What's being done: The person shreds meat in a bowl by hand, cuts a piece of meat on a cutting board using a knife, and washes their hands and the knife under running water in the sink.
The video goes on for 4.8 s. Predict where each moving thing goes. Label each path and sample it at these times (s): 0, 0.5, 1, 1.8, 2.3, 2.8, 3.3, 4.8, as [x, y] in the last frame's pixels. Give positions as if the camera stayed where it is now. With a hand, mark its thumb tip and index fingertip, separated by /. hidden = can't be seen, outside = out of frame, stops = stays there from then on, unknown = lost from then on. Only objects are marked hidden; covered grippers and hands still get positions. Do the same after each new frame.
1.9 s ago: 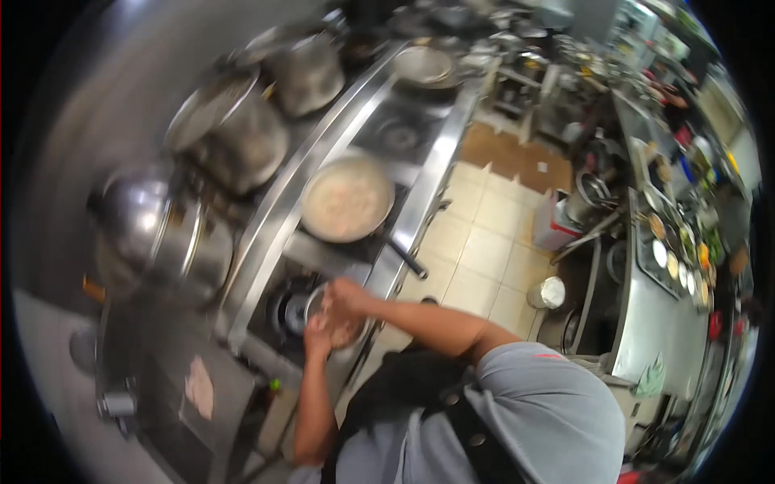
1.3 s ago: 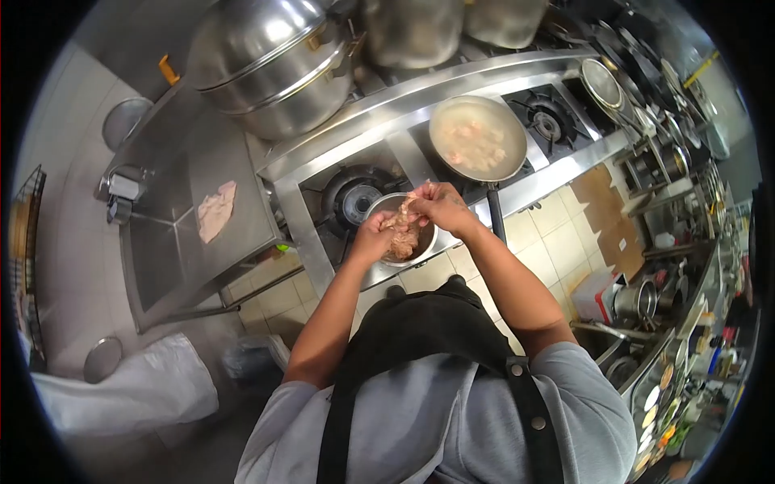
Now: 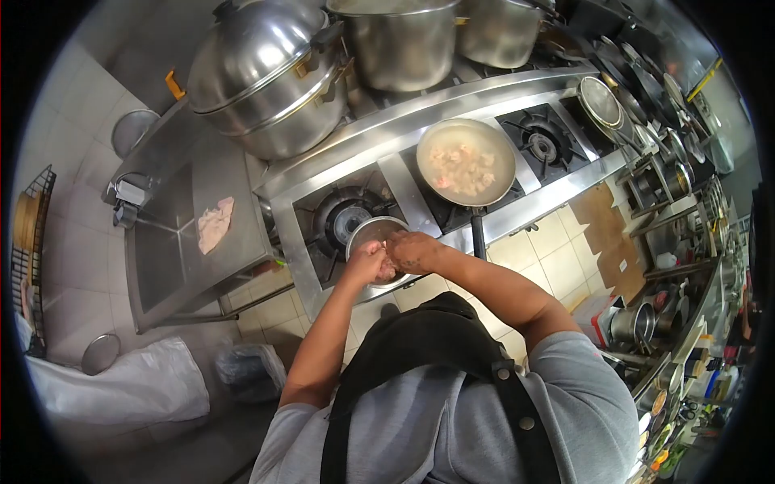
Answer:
left hand: [384, 247]/[388, 254] [387, 247]/[387, 251] [381, 248]/[382, 246] [382, 247]/[379, 249] [386, 237]/[385, 245] [381, 242]/[381, 245] [379, 237]/[395, 225] [377, 224]/[399, 225]
right hand: [395, 257]/[396, 246] [397, 255]/[399, 247] [387, 242]/[397, 247] [393, 245]/[399, 249] [399, 244]/[404, 237] [400, 245]/[400, 243] [382, 244]/[385, 231] [393, 265]/[396, 253]

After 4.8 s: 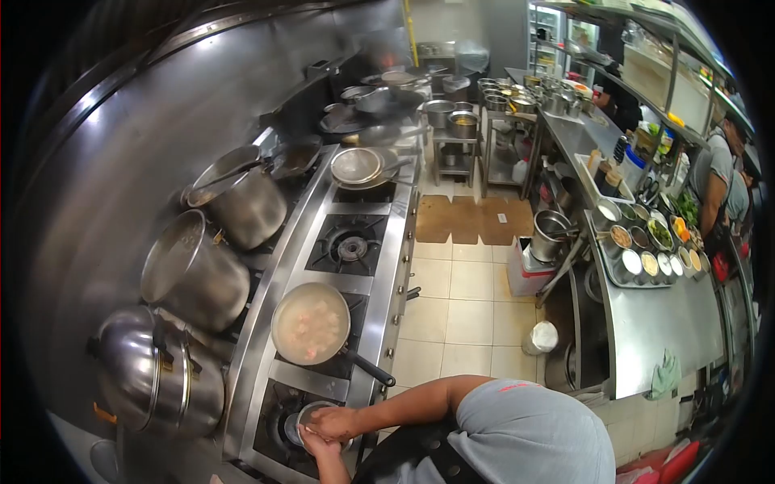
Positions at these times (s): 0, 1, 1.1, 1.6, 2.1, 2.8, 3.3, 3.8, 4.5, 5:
small torn piece of raw meat: hidden hidden hidden [305, 411] [284, 320] hidden hidden hidden hidden hidden
left hand: [297, 420]/[311, 407] [299, 435]/[309, 426] [309, 433]/[311, 427] [307, 432]/[302, 428] [314, 454]/[314, 449] [292, 446]/[291, 442] [305, 446]/[305, 443] [318, 440]/[300, 434] [322, 432]/[313, 432] [310, 432]/[311, 430]
right hand: [325, 435]/[319, 427] [322, 435]/[315, 426] [322, 437]/[313, 428] [305, 412]/[302, 408] [281, 316]/[280, 314] [329, 438]/[326, 432] [329, 438]/[324, 432] [319, 437]/[315, 427] [312, 430]/[313, 418] [316, 421]/[315, 414]

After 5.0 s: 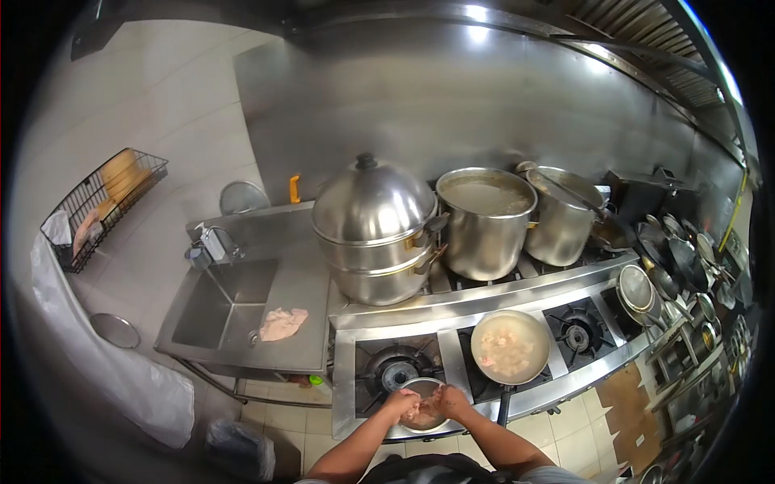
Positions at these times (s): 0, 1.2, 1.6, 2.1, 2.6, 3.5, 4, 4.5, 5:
left hand: [419, 396]/[419, 395] [422, 399]/[423, 395] [421, 395]/[421, 396] [411, 391]/[416, 396] [414, 388]/[416, 388] [406, 382]/[408, 393] [441, 383]/[438, 379] [478, 416]/[471, 386] [440, 380]/[444, 375]
right hand: [432, 396]/[437, 392] [430, 401]/[434, 397] [421, 402]/[427, 391] [427, 394]/[430, 391] [432, 395]/[432, 392] [436, 406]/[437, 400] [458, 385]/[434, 394] [469, 390]/[452, 393] [489, 391]/[481, 402]

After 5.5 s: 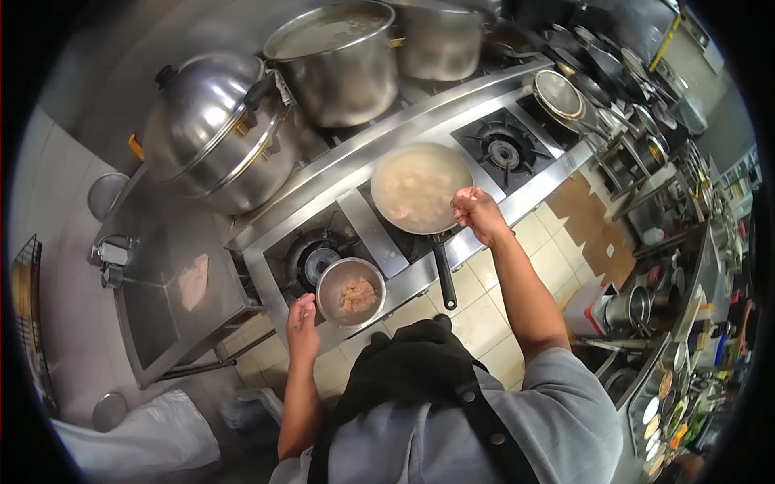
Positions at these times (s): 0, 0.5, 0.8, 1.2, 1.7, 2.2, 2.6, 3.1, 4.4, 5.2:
small torn piece of raw meat: [461, 206] [430, 184] [387, 191] hidden hidden hidden hidden hidden hidden hidden
left hand: [309, 301]/[311, 294] [308, 320]/[306, 314] [314, 326]/[310, 319] [316, 312]/[312, 305] [319, 296]/[318, 289] [348, 292]/[343, 276] [350, 291]/[340, 279] [333, 293]/[335, 285] [332, 293]/[332, 281] [340, 299]/[341, 283]
right hand: [456, 196]/[457, 196] [428, 186]/[431, 185] [393, 196]/[390, 193] [350, 255]/[348, 249] [363, 289]/[362, 282] [347, 285]/[344, 278] [349, 287]/[345, 277] [355, 276]/[358, 271] [353, 291]/[356, 282] [345, 286]/[341, 283]

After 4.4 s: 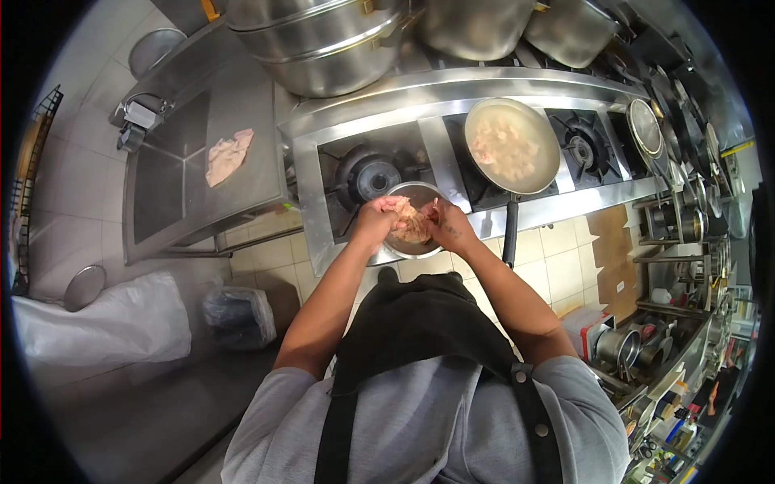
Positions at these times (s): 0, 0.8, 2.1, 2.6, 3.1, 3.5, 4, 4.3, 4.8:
small torn piece of raw meat: hidden hidden [451, 208] [524, 140] [512, 134] hidden hidden hidden hidden
left hand: [400, 210]/[403, 197] [405, 220]/[411, 204] [396, 205]/[395, 204] [399, 215]/[400, 211] [392, 206]/[394, 216] [396, 189]/[393, 201] [403, 200]/[404, 198] [416, 209]/[417, 203] [416, 211]/[416, 206]
right hand: [424, 216]/[428, 208] [421, 207]/[416, 203] [458, 184]/[444, 202] [522, 137]/[521, 150] [507, 137]/[508, 136] [410, 226]/[415, 222] [420, 216]/[424, 211] [418, 215]/[420, 215] [419, 210]/[424, 210]

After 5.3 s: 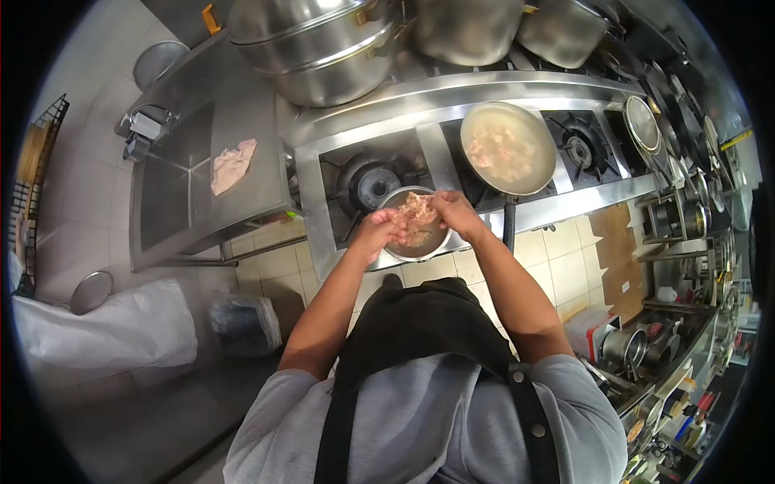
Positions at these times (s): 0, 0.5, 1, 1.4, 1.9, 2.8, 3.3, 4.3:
clump of raw pink meat: [415, 215] [415, 224] [409, 220] [396, 221] [380, 223] [397, 219] [396, 220] [382, 229]
small torn piece of raw meat: hidden hidden hidden hidden hidden hidden [414, 215] [510, 151]
left hand: [401, 222]/[404, 211] [406, 222]/[409, 217] [395, 196]/[410, 201] [389, 211]/[401, 199] [381, 218]/[390, 207] [390, 217]/[392, 210] [399, 216]/[397, 206] [390, 220]/[391, 219]
right hand: [430, 197]/[427, 205] [423, 209]/[427, 213] [422, 200]/[424, 205] [410, 221]/[407, 207] [414, 213]/[417, 209] [407, 204]/[405, 209] [409, 210]/[409, 207] [509, 160]/[506, 154]

